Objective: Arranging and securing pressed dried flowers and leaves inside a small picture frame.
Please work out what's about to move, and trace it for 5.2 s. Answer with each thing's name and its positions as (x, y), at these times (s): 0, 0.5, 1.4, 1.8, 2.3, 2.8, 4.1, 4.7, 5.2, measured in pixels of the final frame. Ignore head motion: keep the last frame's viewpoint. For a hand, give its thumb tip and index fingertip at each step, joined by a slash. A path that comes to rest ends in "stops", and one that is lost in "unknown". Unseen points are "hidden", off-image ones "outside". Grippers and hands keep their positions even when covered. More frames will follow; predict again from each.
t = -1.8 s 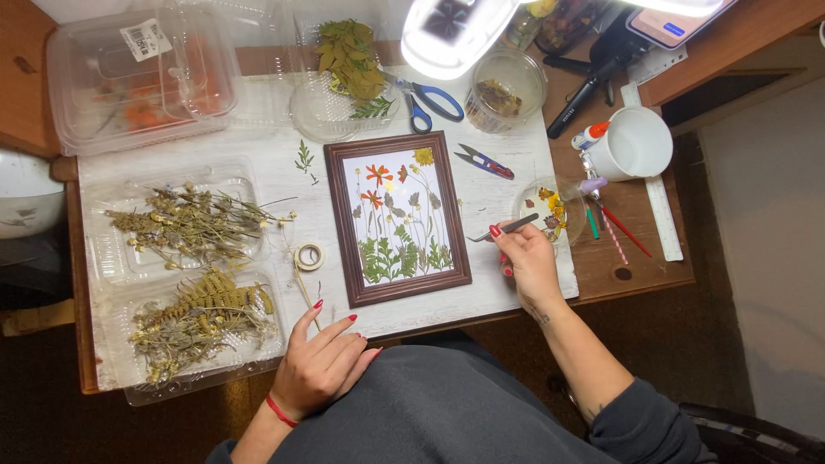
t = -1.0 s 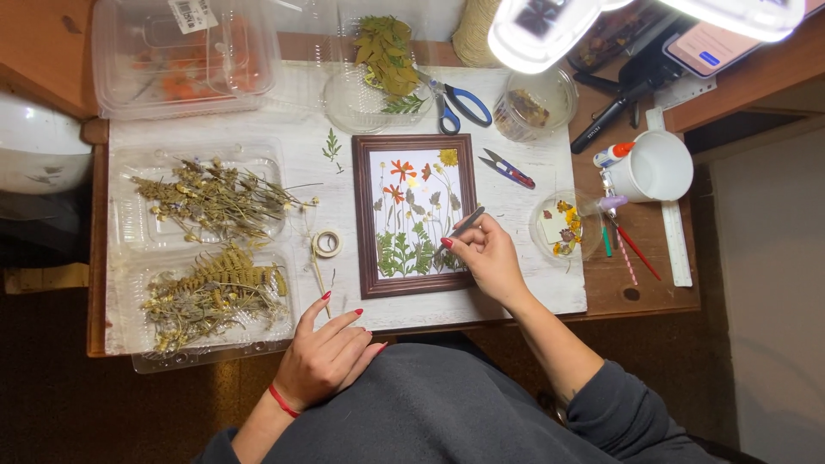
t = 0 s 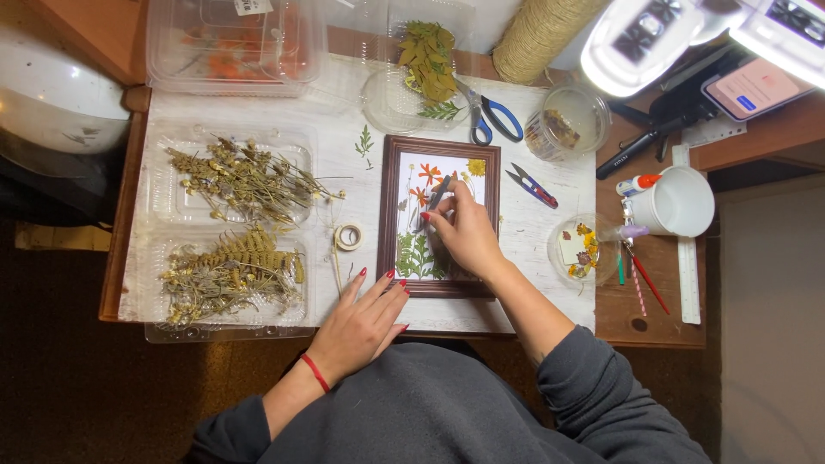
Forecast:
metal tweezers: (434, 202) (430, 200) (430, 200) (442, 201) (466, 197) (474, 211) (432, 202) stops
left hand: (403, 327)/(403, 292) (405, 324)/(403, 285) (405, 324)/(404, 286) (406, 323)/(403, 285) (404, 323)/(402, 286) (409, 322)/(400, 267) (404, 327)/(399, 283) stops
right hand: (430, 215)/(443, 191) (425, 214)/(437, 195) (426, 213)/(435, 200) (434, 215)/(443, 206) (456, 203)/(463, 198) (462, 223)/(471, 214) (427, 218)/(434, 203) stops

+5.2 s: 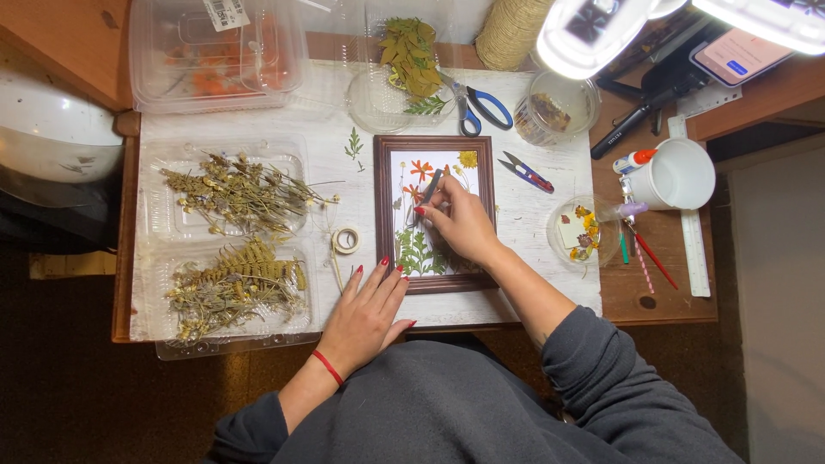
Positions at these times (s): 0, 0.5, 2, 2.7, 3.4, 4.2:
metal tweezers: (428, 195) (483, 213) (564, 277) (584, 210) (555, 175) (512, 195)
left hand: (411, 321)/(401, 278) (417, 322)/(405, 275) (405, 341)/(424, 329) (422, 348)/(434, 332) (420, 355)/(419, 322) (406, 340)/(413, 309)
right hand: (424, 210)/(430, 194) (473, 223)/(481, 212) (554, 287)/(565, 276) (572, 216)/(585, 208) (546, 179)/(560, 167) (509, 205)/(514, 189)

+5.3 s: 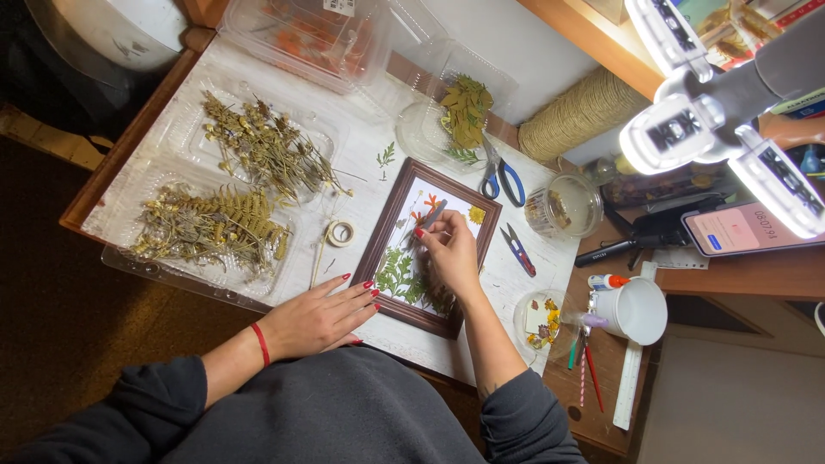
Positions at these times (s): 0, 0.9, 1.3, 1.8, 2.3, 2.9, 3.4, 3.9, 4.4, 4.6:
metal tweezers: (427, 223) (442, 220) (486, 250) (479, 256) (479, 257) (479, 260) (483, 259) (485, 259) stops
left hand: (359, 342)/(373, 306) (359, 341)/(373, 307) (360, 341)/(375, 309) (358, 340)/(376, 309) (359, 339)/(376, 309) (358, 338)/(374, 309) (359, 340)/(377, 310) (364, 342)/(385, 314) (410, 341)/(431, 310) (412, 340)/(433, 309)
right hand: (421, 234)/(429, 218) (434, 230)/(439, 219) (484, 261)/(488, 246) (477, 267)/(479, 251) (476, 269)/(483, 256) (474, 271)/(482, 260) (477, 270)/(484, 257) (480, 271)/(486, 257) (490, 267)/(498, 253) (485, 270)/(490, 256)

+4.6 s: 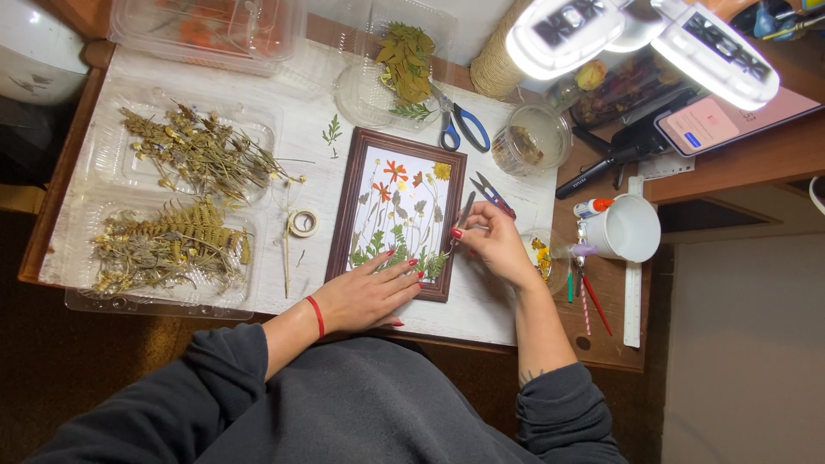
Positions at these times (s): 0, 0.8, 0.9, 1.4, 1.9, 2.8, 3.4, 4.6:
metal tweezers: (462, 220) (448, 227) (448, 227) (449, 228) (478, 228) (456, 235) (453, 236) (448, 222)
left hand: (403, 320)/(416, 285) (409, 331)/(424, 292) (408, 332)/(426, 291) (409, 334)/(425, 291) (389, 320)/(401, 281) (341, 334)/(328, 320) (342, 331)/(331, 316) (346, 333)/(335, 318)
right hand: (459, 233)/(461, 218) (444, 239)/(449, 225) (444, 240)/(449, 226) (445, 239)/(449, 225) (471, 239)/(478, 226) (453, 246)/(455, 231) (451, 249)/(451, 234) (449, 224)/(449, 212)

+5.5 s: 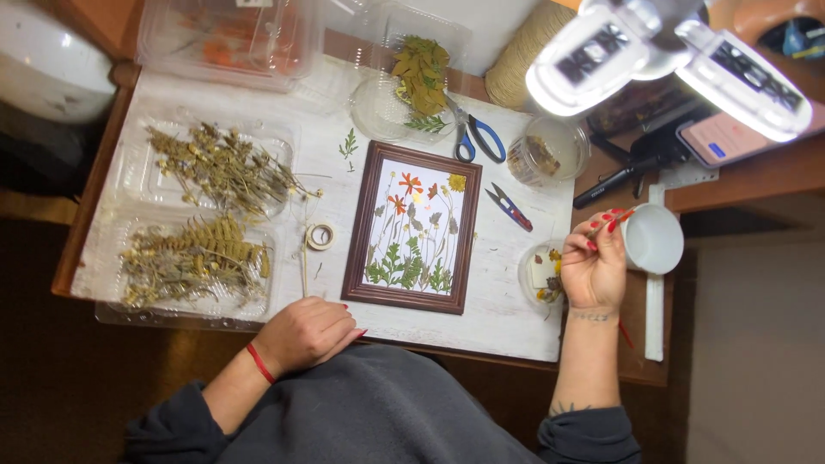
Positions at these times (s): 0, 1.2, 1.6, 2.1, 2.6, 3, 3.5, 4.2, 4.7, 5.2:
metal tweezers: (611, 223) (406, 212) (401, 211) (398, 215) (408, 208) (427, 210) (427, 214) (531, 245) (521, 231) (503, 237)
left hand: (359, 333)/(347, 329) (358, 340)/(362, 321) (357, 341)/(361, 322) (356, 340)/(358, 324) (357, 341)/(358, 325) (368, 329)/(368, 302) (382, 320)/(378, 278) (351, 356)/(323, 366) stops
right hand: (606, 225)/(612, 215) (403, 225)/(410, 213) (398, 227)/(406, 215) (396, 229)/(403, 219) (404, 224)/(412, 213) (423, 225)/(432, 209) (420, 232)/(427, 214) (524, 247)/(530, 239) (511, 236)/(524, 225) (493, 243)/(505, 227)

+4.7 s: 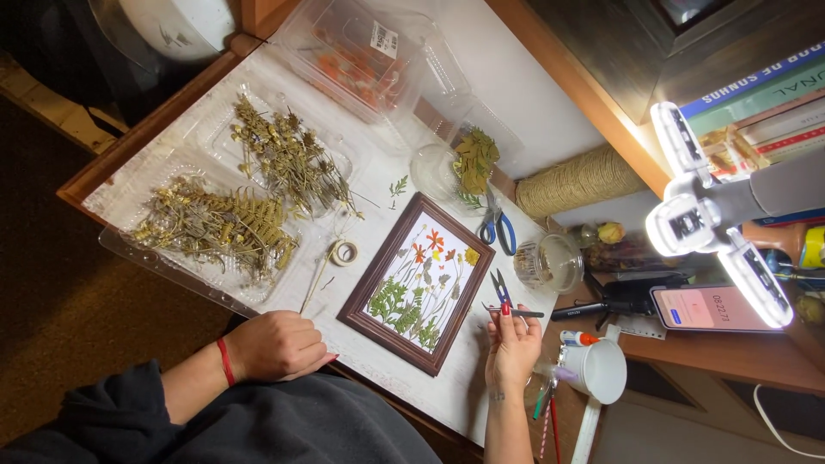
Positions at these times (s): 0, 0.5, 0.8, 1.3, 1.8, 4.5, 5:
metal tweezers: (516, 312) (499, 310) (499, 304) (405, 270) (388, 253) (503, 155) (511, 153)
left hand: (331, 357)/(303, 357) (330, 357)/(302, 356) (329, 357)/(303, 356) (220, 288)/(200, 295) (186, 256)/(160, 267) unknown
right hand: (507, 312)/(520, 307) (489, 311)/(503, 302) (491, 307)/(504, 297) (398, 281)/(407, 271) (373, 262)/(384, 252) (500, 158)/(506, 155) (509, 155)/(515, 148)

